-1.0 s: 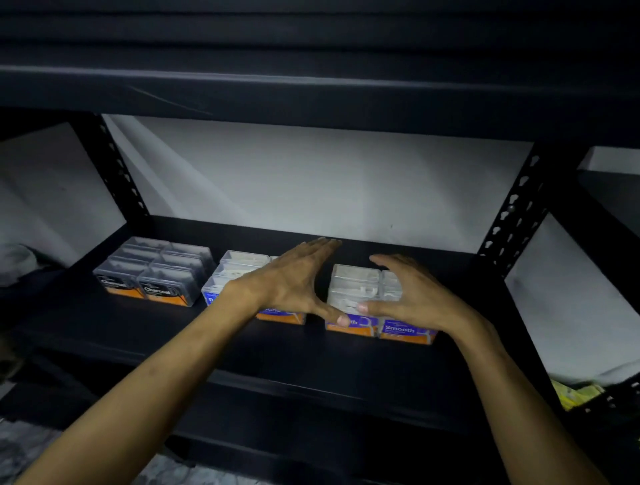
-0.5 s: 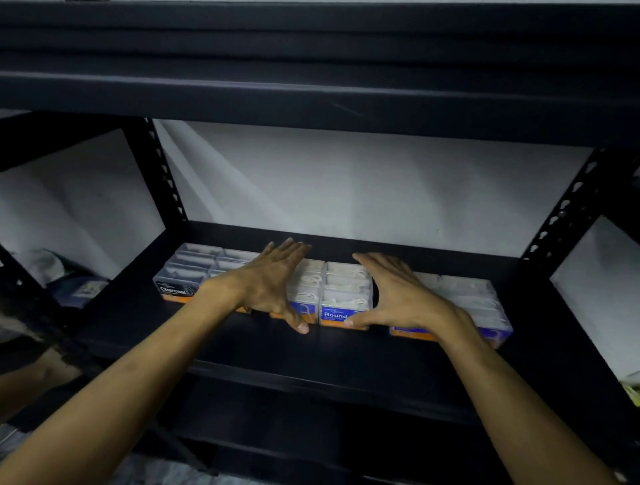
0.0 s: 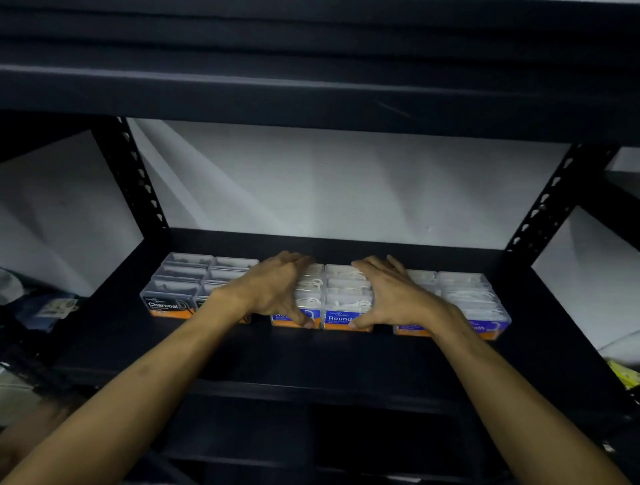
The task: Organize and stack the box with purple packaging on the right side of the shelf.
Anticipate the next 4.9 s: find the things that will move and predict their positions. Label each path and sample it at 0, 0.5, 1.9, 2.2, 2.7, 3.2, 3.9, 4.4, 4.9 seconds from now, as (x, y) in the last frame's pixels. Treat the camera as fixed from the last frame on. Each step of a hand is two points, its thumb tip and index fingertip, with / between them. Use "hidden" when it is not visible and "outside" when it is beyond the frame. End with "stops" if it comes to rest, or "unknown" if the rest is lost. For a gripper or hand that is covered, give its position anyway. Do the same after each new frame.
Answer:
left hand: (313, 327)/(313, 257) (316, 324)/(314, 256) (248, 310)/(251, 228) (189, 324)/(196, 231) (177, 318)/(191, 246) (178, 317)/(193, 253) (180, 317)/(191, 252) (248, 317)/(253, 232) (307, 319)/(314, 253)
right hand: (350, 322)/(353, 256) (351, 323)/(354, 256) (311, 313)/(322, 236) (251, 317)/(262, 244) (217, 314)/(226, 249) (218, 314)/(226, 251) (219, 313)/(228, 250) (284, 303)/(304, 231) (342, 322)/(344, 255)

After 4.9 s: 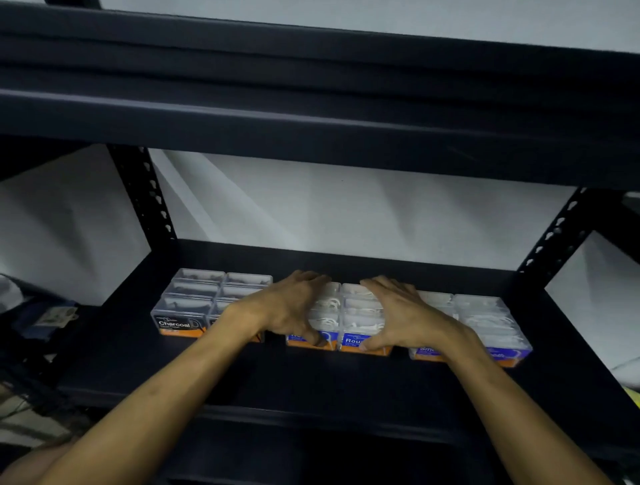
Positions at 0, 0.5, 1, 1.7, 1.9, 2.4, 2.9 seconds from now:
left hand: (323, 342)/(330, 272) (326, 344)/(330, 273) (338, 347)/(337, 263) (457, 358)/(447, 279) (451, 356)/(445, 282) (452, 354)/(447, 280) (452, 360)/(425, 281)
right hand: (360, 347)/(361, 275) (362, 348)/(358, 278) (359, 349)/(364, 268) (487, 361)/(482, 282) (490, 362)/(479, 282) (485, 358)/(475, 283) (478, 357)/(482, 288)

